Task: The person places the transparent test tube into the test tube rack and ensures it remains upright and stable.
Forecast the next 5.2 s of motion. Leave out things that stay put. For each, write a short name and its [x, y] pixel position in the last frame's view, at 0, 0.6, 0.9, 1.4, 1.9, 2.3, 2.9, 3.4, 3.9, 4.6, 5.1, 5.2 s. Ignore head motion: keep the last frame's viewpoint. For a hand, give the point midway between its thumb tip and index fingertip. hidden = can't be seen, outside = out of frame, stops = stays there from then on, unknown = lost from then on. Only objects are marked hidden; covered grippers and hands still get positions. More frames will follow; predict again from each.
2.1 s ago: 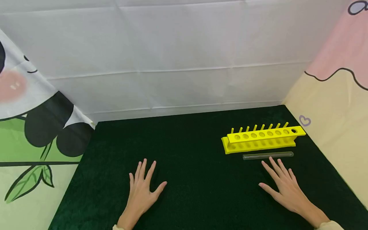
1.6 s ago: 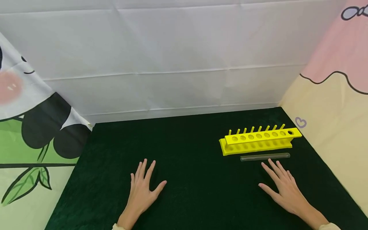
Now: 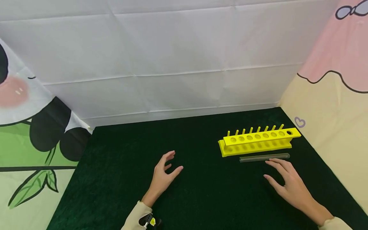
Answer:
left hand: [173, 157] [184, 152] unknown
right hand: [260, 169] [261, 165] [260, 164] [262, 163] [261, 161] [259, 160] [257, 158] [256, 158] [254, 157] [251, 157] stops

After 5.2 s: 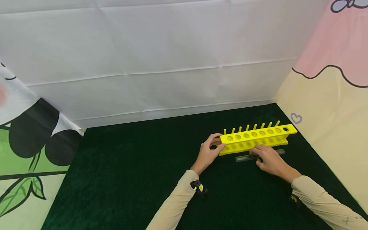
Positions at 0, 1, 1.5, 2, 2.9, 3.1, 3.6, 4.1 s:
transparent test tube: [260, 155] [263, 156] [265, 156] [264, 153] [269, 148] [269, 147] [270, 144] [270, 142]
right hand: [247, 157] [251, 158] [254, 157] [256, 154] [258, 148] [259, 147] [261, 145] [262, 144]

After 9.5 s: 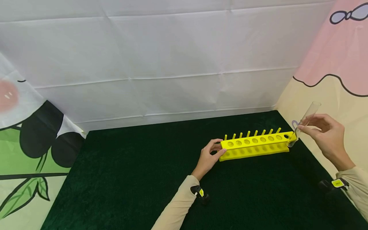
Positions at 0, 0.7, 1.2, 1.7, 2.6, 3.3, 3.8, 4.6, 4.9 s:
transparent test tube: hidden [305, 121] [304, 119] [304, 117] [301, 119] [299, 120] [298, 122] [298, 125] [297, 126]

